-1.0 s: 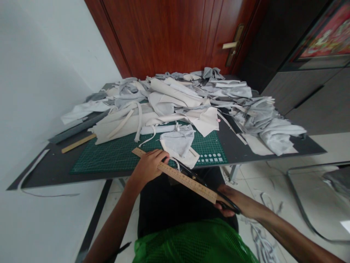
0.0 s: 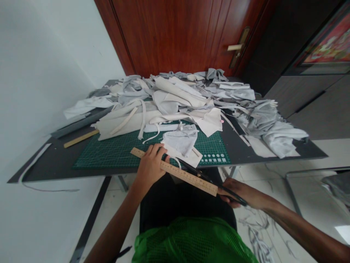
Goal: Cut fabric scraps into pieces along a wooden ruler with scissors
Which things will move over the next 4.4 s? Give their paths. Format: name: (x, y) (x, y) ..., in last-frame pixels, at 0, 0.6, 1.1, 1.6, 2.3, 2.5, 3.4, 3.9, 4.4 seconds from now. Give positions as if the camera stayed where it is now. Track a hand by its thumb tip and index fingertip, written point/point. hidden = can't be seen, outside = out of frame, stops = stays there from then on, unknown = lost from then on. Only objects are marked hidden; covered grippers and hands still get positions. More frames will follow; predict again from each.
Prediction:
black scissors: (211, 182) (208, 177) (204, 175) (202, 174) (200, 174) (198, 173) (195, 174) stops
right hand: (215, 190)/(229, 202) (212, 184)/(226, 194) (206, 181)/(219, 195) (203, 181)/(218, 192) (201, 181)/(216, 192) (199, 180)/(214, 193) (195, 180)/(214, 194) (194, 180)/(212, 194) (195, 180)/(211, 195)

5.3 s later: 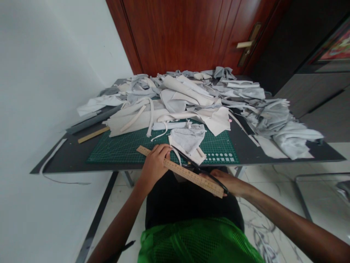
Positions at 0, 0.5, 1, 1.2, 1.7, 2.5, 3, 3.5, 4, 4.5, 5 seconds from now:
wide wooden ruler: (180, 171) (160, 157) (142, 152) stops
black scissors: (200, 170) (199, 169) (197, 171) (196, 172) (195, 172) (190, 168) (189, 168) (189, 169) (189, 170) (189, 169) (187, 167)
left hand: (169, 152)/(174, 151) (159, 155)/(157, 149) (148, 136)/(149, 137) (169, 138)/(165, 146) (165, 141)/(163, 146) (166, 142)/(165, 137) (164, 140)/(163, 133) stops
right hand: (200, 176)/(214, 192) (199, 176)/(210, 187) (195, 175)/(205, 192) (194, 177)/(205, 194) (193, 177)/(202, 194) (189, 174)/(199, 187) (190, 175)/(199, 189) (188, 176)/(197, 188) (188, 176)/(197, 188) (189, 175)/(197, 187) (187, 172)/(193, 185)

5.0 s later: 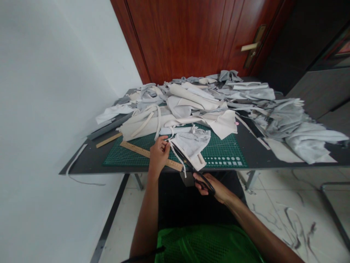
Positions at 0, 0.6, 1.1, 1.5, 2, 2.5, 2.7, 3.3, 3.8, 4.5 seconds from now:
black scissors: (193, 169) (190, 167) (186, 166) (186, 166) (186, 166) (184, 165) (184, 164) stops
thin white fabric strip: (179, 159) (178, 158) (176, 156) (175, 156) (174, 154) (173, 153) stops
left hand: (169, 144)/(168, 138) (169, 144)/(168, 138) (169, 145)/(169, 138) (168, 143)/(168, 143) (168, 143)/(168, 147) stops
right hand: (193, 175)/(200, 188) (189, 172)/(195, 184) (184, 171)/(188, 180) (183, 171)/(188, 182) (181, 171)/(188, 183) (182, 169)/(183, 181) (180, 169)/(184, 181) (179, 168)/(184, 181) stops

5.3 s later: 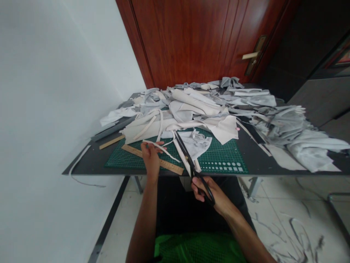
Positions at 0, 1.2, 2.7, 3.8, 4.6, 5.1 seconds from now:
black scissors: (193, 167) (238, 136) (239, 128) (231, 143) stops
cream fabric piece: (185, 159) (185, 159) (175, 154) (177, 157) (208, 53) (173, 128)
light gray fabric scrap: (195, 145) (195, 145) (189, 143) (190, 143) (208, 114) (214, 116)
thin white fabric strip: (162, 149) (166, 141) hidden hidden hidden hidden
left hand: (151, 141)/(152, 145) (160, 137)/(167, 133) (167, 146)/(167, 147) (169, 150)/(169, 149) (171, 143)/(169, 135) (171, 142)/(163, 131)
right hand: (192, 177)/(195, 193) (229, 143)/(229, 154) (237, 140)/(239, 147) (185, 164)/(188, 158) (217, 65)/(216, 67) (181, 127)/(178, 128)

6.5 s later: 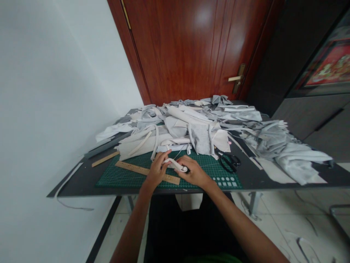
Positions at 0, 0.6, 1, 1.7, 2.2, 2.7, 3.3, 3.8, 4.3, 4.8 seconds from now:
cream fabric piece: (175, 164) (167, 168) (168, 171) (168, 160) (171, 164) (175, 167) (182, 170) (193, 169) (195, 172) (198, 176)
left hand: (169, 160)/(171, 153) (166, 166)/(158, 165) (167, 162)/(159, 165) (161, 159)/(155, 162) (166, 164)/(157, 164) (170, 165)/(168, 156) (175, 166)/(168, 168) (178, 165)/(181, 156) (182, 163)/(186, 164) (188, 171)/(191, 175)
right hand: (175, 171)/(176, 170) (178, 170)/(175, 167) (178, 167)/(179, 169) (191, 154)/(195, 166) (183, 164)/(181, 148) (187, 162)/(185, 159) (188, 161)/(189, 159) (202, 162)/(203, 163) (203, 166)/(200, 167) (203, 167)/(202, 169)

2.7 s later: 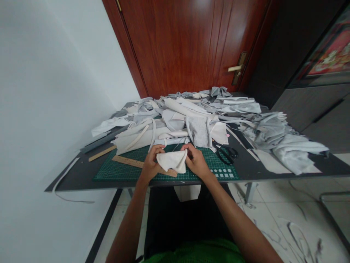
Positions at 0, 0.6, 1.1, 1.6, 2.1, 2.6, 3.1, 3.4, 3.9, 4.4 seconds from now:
cream fabric piece: (172, 161) (179, 163) (191, 162) (192, 165) (195, 168) stops
left hand: (167, 158)/(164, 149) (172, 159)/(165, 162) (176, 159)/(178, 150) (179, 156)/(183, 157) (185, 164)/(188, 168) (180, 163)/(180, 169) (184, 161)/(187, 166) (183, 164)/(185, 168) (188, 163)/(186, 166) (186, 162)/(187, 163)
right hand: (184, 156)/(182, 153) (185, 154)/(186, 152) (199, 155)/(200, 156) (200, 159)/(197, 160) (200, 160)/(199, 161) (208, 160)/(209, 165) (209, 170)/(202, 167) (207, 176)/(202, 176) (203, 165)/(209, 169) (201, 163)/(202, 162)

